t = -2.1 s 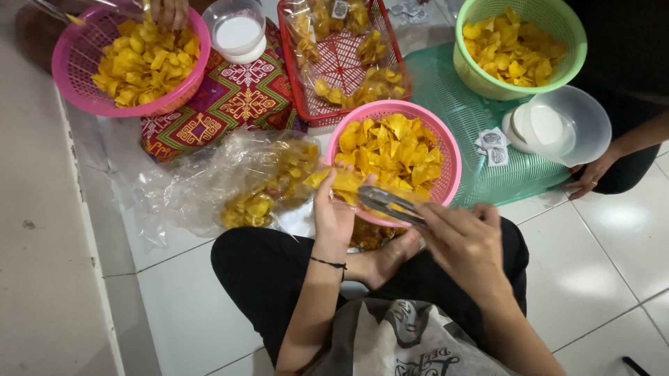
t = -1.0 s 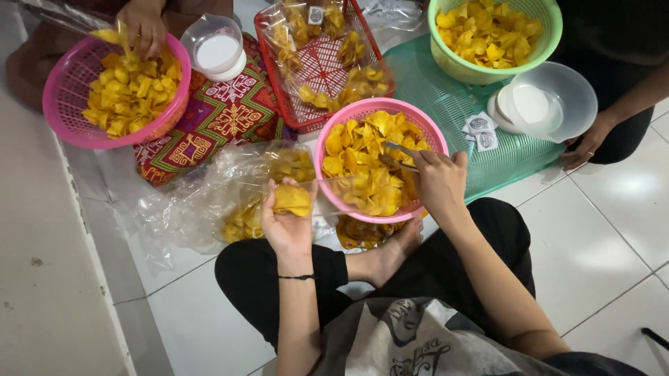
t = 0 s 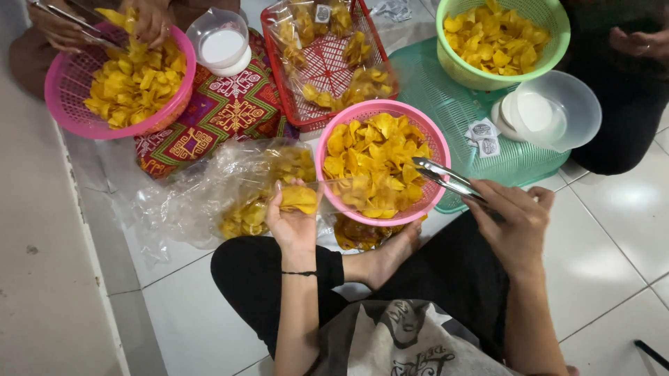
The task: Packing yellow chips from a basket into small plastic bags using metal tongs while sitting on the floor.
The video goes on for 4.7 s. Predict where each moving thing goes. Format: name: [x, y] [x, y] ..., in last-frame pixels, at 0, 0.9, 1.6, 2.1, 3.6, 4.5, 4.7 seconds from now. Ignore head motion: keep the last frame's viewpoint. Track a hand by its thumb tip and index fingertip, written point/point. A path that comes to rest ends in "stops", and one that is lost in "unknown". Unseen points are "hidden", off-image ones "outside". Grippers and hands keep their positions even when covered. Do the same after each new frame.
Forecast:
metal tongs: [450, 180] [400, 201] [365, 215] [460, 182] [404, 155] [424, 167] [392, 175]
small clear bag of yellow chips: [317, 198] [328, 198] [334, 202] [320, 194] [304, 174] [312, 175] [321, 179]
left hand: [280, 194]/[277, 184] [293, 185]/[293, 171] [294, 192]/[293, 178] [284, 191]/[285, 178] [262, 169]/[264, 162] [276, 173]/[274, 158] [283, 171]/[285, 160]
right hand: [465, 202]/[470, 183] [433, 207]/[423, 200] [397, 218]/[387, 211] [485, 194]/[477, 169] [422, 160]/[414, 150] [453, 181]/[450, 161] [418, 177]/[413, 167]

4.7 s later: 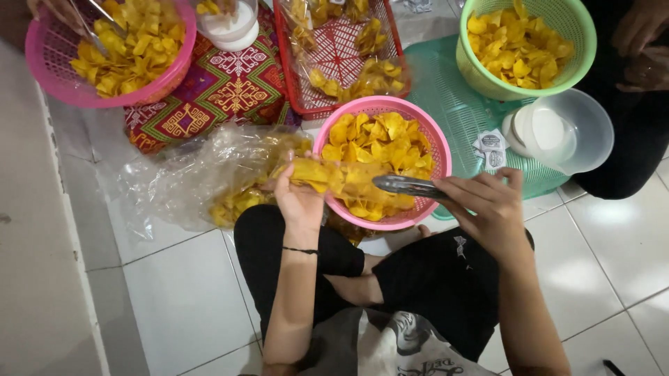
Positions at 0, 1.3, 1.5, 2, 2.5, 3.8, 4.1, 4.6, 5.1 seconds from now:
metal tongs: [411, 187] [457, 195] [441, 187] [413, 165] [418, 174] [421, 175] [426, 175] [443, 177] [441, 189]
small clear bag of yellow chips: [329, 176] [319, 197] [317, 193] [307, 183] [310, 175] [317, 175] [317, 176] [318, 174] [325, 173]
left hand: [292, 165]/[294, 153] [276, 194]/[274, 177] [271, 186]/[271, 169] [265, 172]/[265, 157] [269, 164]/[271, 152] [277, 163]/[279, 151] [277, 165]/[279, 153] [280, 166]/[280, 153] [288, 164]/[286, 146]
right hand: [437, 193]/[435, 182] [476, 218]/[476, 192] [451, 202]/[453, 183] [430, 176]/[425, 160] [429, 188]/[428, 169] [439, 176]/[437, 175] [448, 175]/[443, 176] [465, 193]/[467, 176] [480, 201]/[471, 193]

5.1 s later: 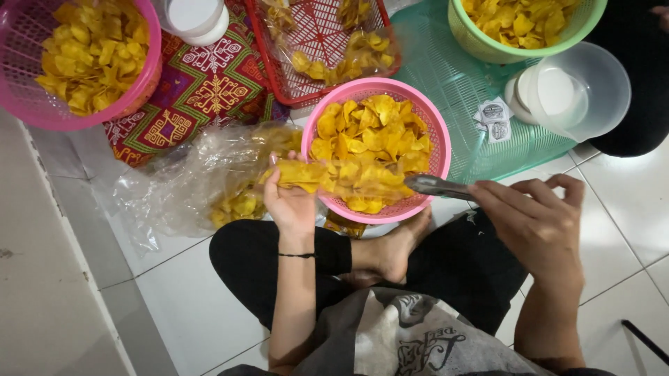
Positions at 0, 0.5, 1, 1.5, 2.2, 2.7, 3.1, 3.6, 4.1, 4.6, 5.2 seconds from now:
metal tongs: [441, 187] [390, 180] [420, 173] [429, 181] [419, 175] [415, 177] [422, 177] [438, 188] [397, 186] [379, 182] [429, 173]
small clear bag of yellow chips: [319, 176] [344, 179] [332, 175] [313, 174] [308, 176] [306, 176] [307, 179] [316, 180] [331, 184] [338, 180] [324, 179]
left hand: [279, 172]/[275, 152] [313, 166]/[307, 151] [291, 165]/[291, 150] [270, 168]/[272, 152] [264, 172]/[265, 158] [261, 172]/[261, 158] [264, 174]/[264, 160] [275, 176]/[274, 163] [289, 171]/[292, 154] [300, 168]/[301, 151] [283, 176]/[287, 163]
right hand: [485, 197]/[474, 190] [425, 182]/[415, 176] [456, 188]/[455, 171] [444, 192]/[438, 178] [436, 184]/[430, 174] [426, 190]/[426, 174] [434, 191]/[435, 174] [465, 214]/[466, 189] [427, 196]/[423, 182] [416, 185]/[404, 177] [453, 199]/[459, 170]

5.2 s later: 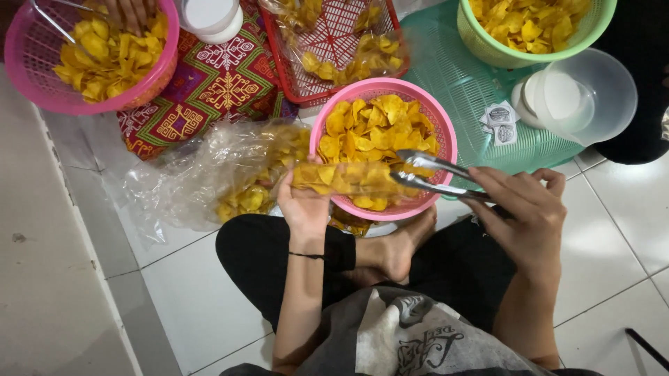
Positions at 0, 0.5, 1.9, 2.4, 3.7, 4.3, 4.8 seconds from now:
metal tongs: [439, 175] [461, 156] [450, 186] [410, 189] [406, 143] [425, 150] [457, 188]
left hand: [292, 174]/[297, 161] [279, 172]/[280, 162] [281, 172]/[289, 158] [299, 169]/[307, 153] [277, 175]/[279, 159] [279, 175]/[280, 160] [289, 173]/[290, 157]
right hand: [462, 202]/[470, 174] [472, 182]/[484, 152] [482, 210]/[485, 183] [437, 198]/[435, 186] [424, 156]/[421, 140] [442, 163]/[443, 149] [480, 211]/[486, 183]

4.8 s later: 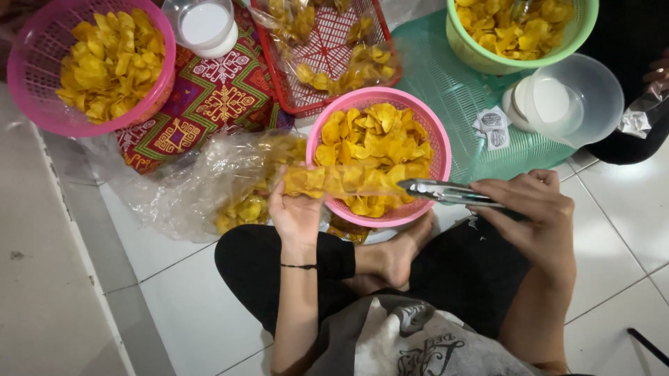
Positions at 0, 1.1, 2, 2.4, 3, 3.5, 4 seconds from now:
metal tongs: [447, 193] [409, 190] [399, 167] stops
small clear bag of yellow chips: [327, 182] [343, 183] [327, 189] [343, 195] [352, 248] [484, 195] [460, 48]
left hand: [282, 183]/[283, 167] [302, 172]/[313, 159] [280, 186]/[290, 170] [293, 191]/[297, 171] [253, 205]/[266, 184] [329, 226]/[313, 193] [335, 225]/[315, 201]
right hand: [471, 215]/[476, 187] [437, 206]/[434, 183] [401, 199]/[415, 161] [376, 226]/[396, 167] [402, 239]/[382, 227] [512, 195]/[500, 177] [493, 56]/[494, 35]

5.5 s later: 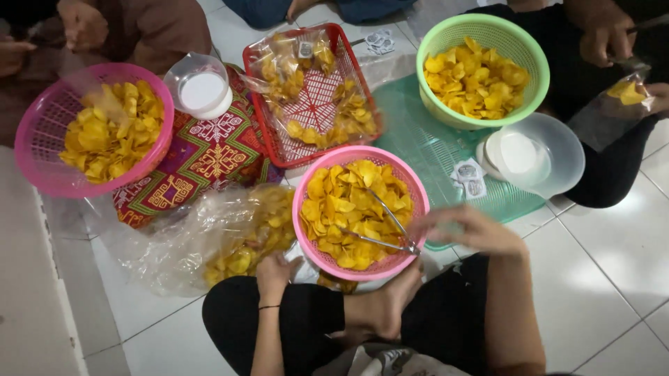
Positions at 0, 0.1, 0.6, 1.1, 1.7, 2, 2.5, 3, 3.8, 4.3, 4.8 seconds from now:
small empty clear plastic bag: hidden hidden hidden [277, 311] [239, 334] [246, 338] [261, 340] [283, 324] [320, 283] [318, 266] [316, 267]
left hand: [301, 262]/[284, 270] [290, 263]/[279, 268] [279, 281]/[262, 263] [278, 300]/[277, 273] [232, 336]/[219, 315] [240, 342]/[230, 321] [258, 344]/[249, 320] outside/[215, 353] [261, 295]/[245, 258] [246, 265]/[250, 259] [244, 263]/[248, 257]
right hand: [429, 237]/[408, 227] [412, 296]/[387, 286] [285, 309]/[268, 273] [279, 290]/[268, 287] [266, 294]/[254, 284] [269, 289]/[268, 275] [281, 287]/[284, 283] [291, 277]/[278, 268] [390, 262]/[398, 253] [389, 254]/[391, 245] [388, 262]/[392, 255]

